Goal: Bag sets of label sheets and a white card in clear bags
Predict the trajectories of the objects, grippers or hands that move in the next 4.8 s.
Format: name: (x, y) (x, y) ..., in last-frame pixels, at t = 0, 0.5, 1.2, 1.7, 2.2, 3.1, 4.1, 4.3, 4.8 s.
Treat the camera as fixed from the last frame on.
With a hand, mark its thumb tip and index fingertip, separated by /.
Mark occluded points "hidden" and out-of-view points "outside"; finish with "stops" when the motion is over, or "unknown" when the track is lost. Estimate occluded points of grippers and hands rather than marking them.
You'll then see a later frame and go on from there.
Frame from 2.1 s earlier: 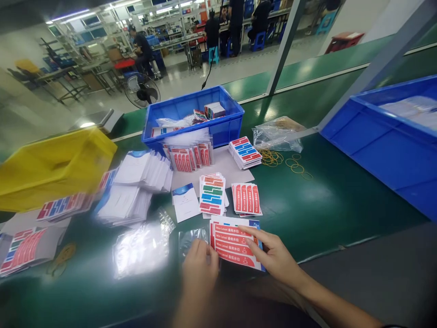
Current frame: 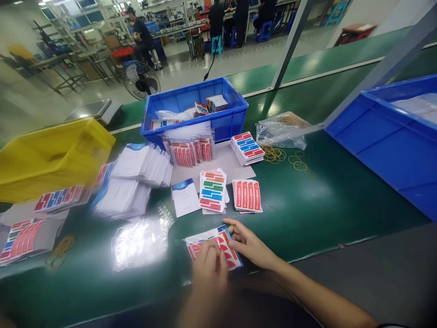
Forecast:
stack of label sheets and card: (214, 250) (208, 251) (209, 236) (215, 241) (220, 251) (216, 248) (189, 148) (186, 157) (185, 154)
clear plastic bag: (207, 251) (209, 253) (206, 236) (214, 241) (218, 250) (215, 248) (189, 147) (185, 157) (184, 153)
left hand: (219, 252)/(225, 259) (225, 252)/(230, 261) (197, 217)/(198, 222) (200, 221)/(198, 232) (211, 227)/(209, 235) (207, 225)/(206, 230) (175, 204)/(175, 205) (176, 205)/(175, 206) (168, 204)/(170, 206)
right hand: (227, 243)/(221, 222) (219, 241)/(216, 244) (219, 211)/(223, 215) (220, 217)/(225, 223) (220, 227)/(220, 233) (220, 222)/(221, 227) (194, 140)/(196, 128) (189, 163)/(183, 144) (181, 179)/(173, 161)

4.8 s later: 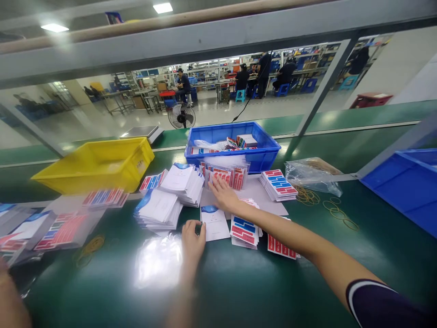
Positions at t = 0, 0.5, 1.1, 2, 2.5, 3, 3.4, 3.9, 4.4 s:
white card with blue edge: (214, 222) (213, 219) (208, 225) (207, 233) (215, 237) hidden hidden hidden hidden
multicolored label sheet: (244, 227) (244, 227) (244, 227) (243, 222) (220, 246) (221, 249) (225, 252) (232, 255) hidden
red label sheet: (282, 244) (282, 244) (282, 244) (282, 244) (282, 244) (280, 238) (277, 237) (258, 239) (247, 272)
left hand: (202, 224)/(202, 227) (198, 221)/(199, 225) (200, 220)/(204, 220) (203, 222)/(203, 221) (210, 224)/(216, 226) (222, 235)/(221, 230) (229, 238)/(226, 234) (229, 237)/(231, 236) (246, 275)/(253, 277)
right hand: (214, 203)/(209, 184) (210, 229)/(209, 227) (209, 251)/(198, 247) (249, 211)/(251, 209) (226, 223)/(231, 224) (275, 239)/(277, 225) (290, 255)/(283, 243) (281, 249)/(269, 239) (264, 280)/(258, 245)

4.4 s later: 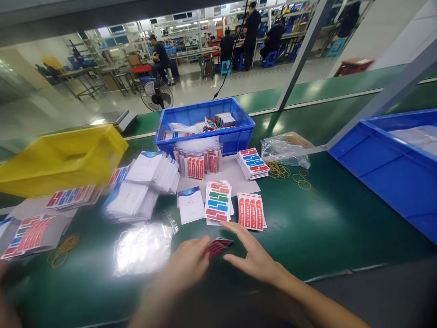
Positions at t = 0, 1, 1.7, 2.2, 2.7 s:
red label sheet: (218, 247) (219, 248) (217, 266) (217, 267) (214, 271)
clear plastic bag: (145, 246) (149, 243) (203, 247) (205, 249) (204, 253)
left hand: (210, 253)/(217, 253) (174, 245)/(177, 248) (220, 266)/(214, 277) (216, 268)/(218, 265) (211, 267)/(211, 279)
right hand: (226, 254)/(222, 225) (226, 249)/(223, 251) (219, 261)/(217, 270) (220, 261)/(219, 270) (217, 263)/(219, 276)

